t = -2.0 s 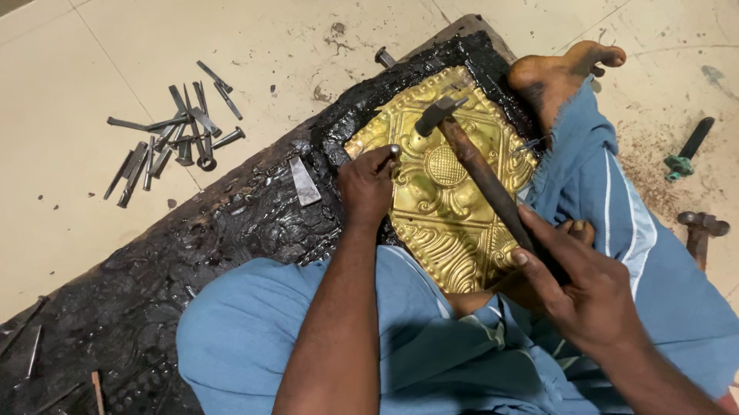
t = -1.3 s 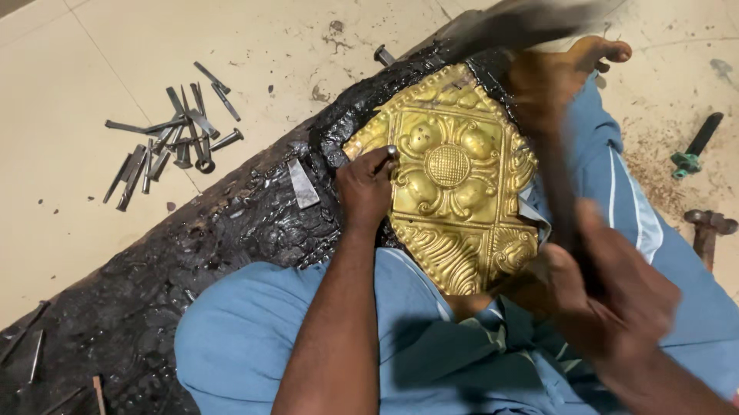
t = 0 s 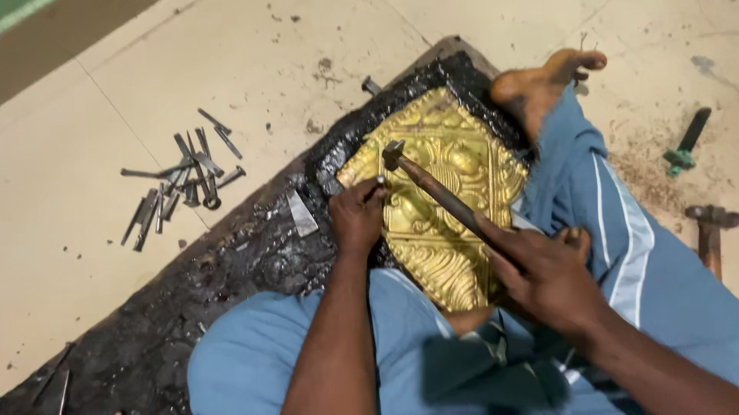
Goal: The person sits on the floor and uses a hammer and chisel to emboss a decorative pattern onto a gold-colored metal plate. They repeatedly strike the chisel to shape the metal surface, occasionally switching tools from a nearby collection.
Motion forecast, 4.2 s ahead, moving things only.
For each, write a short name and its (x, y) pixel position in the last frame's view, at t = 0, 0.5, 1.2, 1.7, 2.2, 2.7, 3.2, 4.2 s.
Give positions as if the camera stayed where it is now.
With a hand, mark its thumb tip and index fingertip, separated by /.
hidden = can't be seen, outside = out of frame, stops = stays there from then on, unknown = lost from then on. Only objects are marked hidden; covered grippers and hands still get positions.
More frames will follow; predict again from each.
cross-peen hammer with dark wooden handle: (439, 194) (520, 158) (480, 167) (448, 200) (617, 164) (607, 129) (562, 150) (563, 144)
small steel chisel punch: (376, 186) (379, 186) (377, 186) (366, 188) (345, 154) (467, 119) (481, 127) (476, 127)
left hand: (384, 187)/(380, 176) (384, 192)/(383, 182) (384, 192)/(379, 182) (377, 188)/(376, 179) (358, 155)/(352, 145) (478, 124)/(477, 114) (488, 132)/(490, 120) (490, 129)/(486, 121)
right hand: (495, 263)/(492, 220) (514, 251)/(519, 231) (503, 259)/(505, 231) (487, 256)/(481, 211) (612, 246)/(636, 208) (604, 204)/(625, 163) (586, 211)/(595, 178) (588, 202)/(598, 175)

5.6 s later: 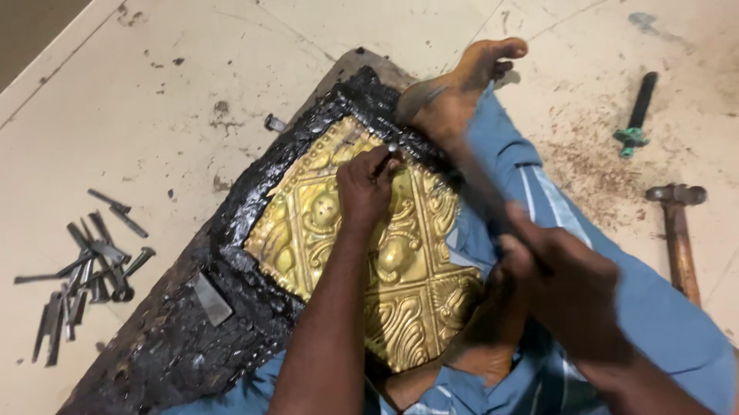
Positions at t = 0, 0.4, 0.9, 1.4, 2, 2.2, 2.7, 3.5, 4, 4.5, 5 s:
cross-peen hammer with dark wooden handle: (476, 175) (536, 146) (446, 176) (540, 144) (532, 149) (456, 175) (532, 146) (489, 165) (441, 182) (532, 140) (435, 178)
small steel chisel punch: (387, 156) (387, 156) (384, 154) (386, 155) (385, 156) (383, 155) (347, 143) (385, 155) (380, 157) stops
left hand: (402, 152)/(397, 143) (397, 160)/(393, 149) (396, 155)/(393, 143) (391, 162)/(388, 151) (394, 162)/(390, 153) (395, 157)/(391, 144) (362, 148)/(360, 133) (385, 158)/(386, 147) (384, 164)/(383, 150) (372, 163)/(380, 146) (373, 165)/(378, 148)
right hand: (510, 246)/(519, 221) (523, 237)/(535, 221) (491, 252)/(492, 215) (519, 239)/(530, 214) (516, 236)/(532, 206) (497, 247)/(503, 234) (516, 245)/(545, 195) (515, 237)/(529, 204) (486, 263)/(487, 224) (517, 239)/(534, 208) (482, 260)/(482, 226)

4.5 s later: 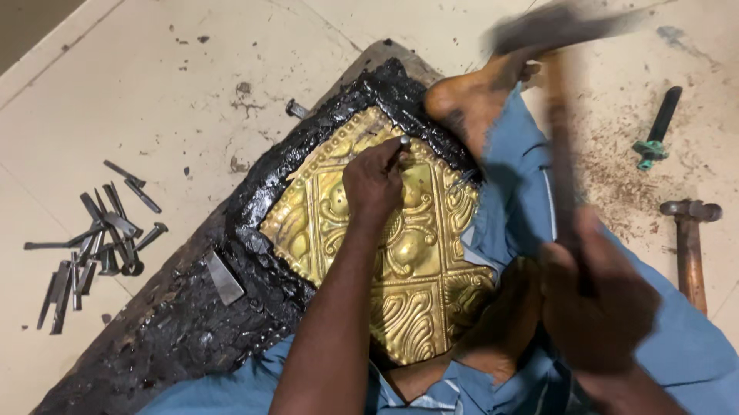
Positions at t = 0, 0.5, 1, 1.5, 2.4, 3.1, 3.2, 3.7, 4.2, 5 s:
cross-peen hammer with dark wooden handle: (560, 141) (457, 173) (564, 143) (454, 177) (500, 169) (442, 180) (465, 165) (485, 170) (473, 164) (475, 171)
small steel chisel punch: (401, 148) (395, 148) (397, 145) (389, 148) (389, 150) (382, 152) (387, 146) (385, 148) (380, 147) (379, 146)
right hand: (536, 238)/(556, 209) (498, 257)/(502, 223) (528, 242)/(546, 217) (492, 254)/(496, 216) (508, 242)/(522, 219) (497, 251)/(500, 217) (500, 246)/(508, 211) (507, 246)/(518, 223) (496, 239)/(506, 205) (497, 238)/(503, 193)

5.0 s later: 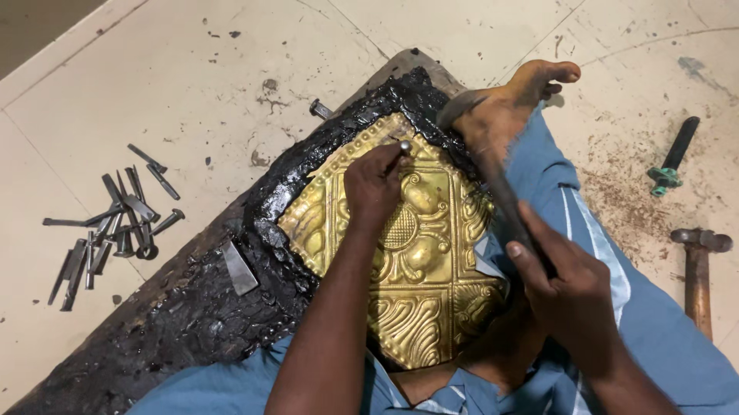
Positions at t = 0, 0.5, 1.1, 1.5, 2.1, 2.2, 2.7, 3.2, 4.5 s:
cross-peen hammer with dark wooden handle: (497, 184) (471, 185) (555, 165) (556, 161) (452, 188) (483, 184) (672, 168) (533, 180) (496, 166)
right hand: (513, 251)/(523, 208) (495, 254)/(504, 213) (528, 262)/(542, 235) (533, 253)/(557, 221) (489, 268)/(491, 241) (500, 262)/(512, 226) (561, 260)/(579, 238) (528, 263)/(528, 246) (516, 257)/(530, 216)

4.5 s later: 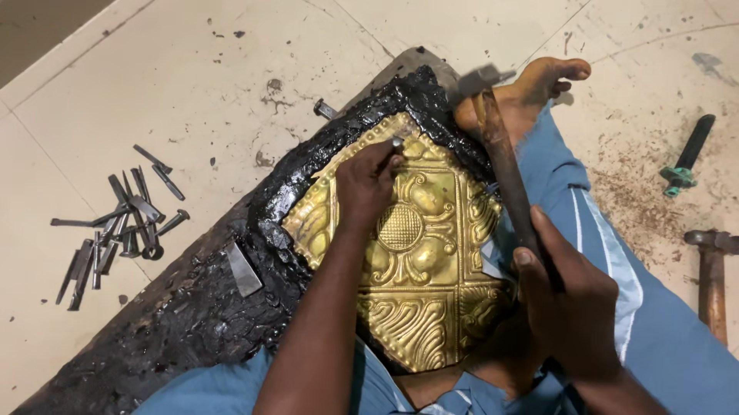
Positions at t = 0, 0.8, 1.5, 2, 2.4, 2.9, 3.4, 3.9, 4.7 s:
cross-peen hammer with dark wooden handle: (506, 167) (516, 176) (471, 182) (594, 154) (635, 166) (443, 188) (480, 177) (621, 148) (468, 183)
small steel chisel punch: (393, 149) (393, 149) (390, 154) (392, 150) (389, 152) (386, 154) (382, 155) (385, 154) (377, 153)
left hand: (402, 158)/(400, 149) (395, 153)/(395, 140) (393, 154)/(397, 145) (390, 159)/(393, 143) (384, 162)/(395, 145) (387, 157)/(391, 143) (383, 156)/(386, 143) (382, 159)/(389, 148) (377, 158)/(383, 148)
right hand: (526, 260)/(541, 218) (519, 267)/(541, 224) (508, 264)/(516, 231) (543, 260)/(549, 234) (538, 262)/(543, 249) (501, 264)/(508, 237) (507, 260)/(515, 227) (533, 263)/(561, 235) (492, 254)/(497, 224)

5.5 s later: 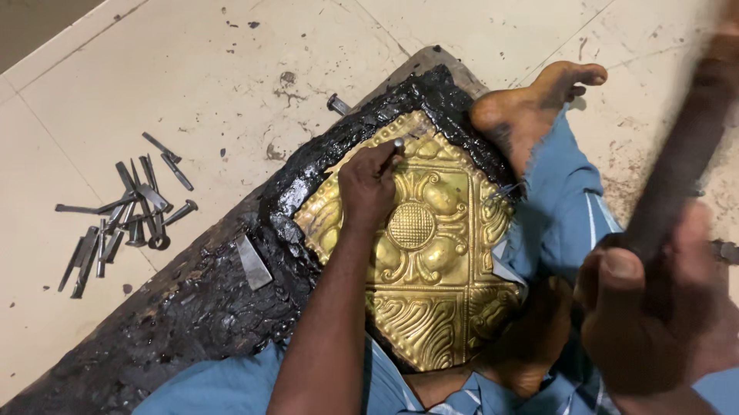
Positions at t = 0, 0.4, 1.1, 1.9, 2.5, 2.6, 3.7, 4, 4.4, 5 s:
cross-peen hammer with dark wooden handle: (687, 138) (627, 131) (492, 169) (478, 171) (681, 154) (458, 177) (620, 119) (505, 136) (497, 138) (440, 177)
small steel chisel punch: (395, 150) (388, 148) (388, 147) (369, 146) (383, 149) (378, 146) (379, 148) (376, 144) (376, 140) (368, 152)
left hand: (390, 154)/(398, 144) (390, 154)/(394, 141) (390, 149)/(392, 138) (377, 146)/(371, 138) (387, 151)/(387, 139) (389, 154)/(387, 147) (376, 154)/(382, 140) (376, 153)/(379, 143) (378, 149)/(377, 142) (365, 155)/(373, 144)
right hand: (550, 246)/(569, 198) (531, 243)/(552, 205) (519, 242)/(529, 207) (501, 247)/(510, 209) (543, 247)/(553, 220) (503, 243)/(503, 214) (552, 240)/(574, 201) (524, 234)/(536, 193) (519, 238)/(534, 204) (484, 251)/(483, 213)

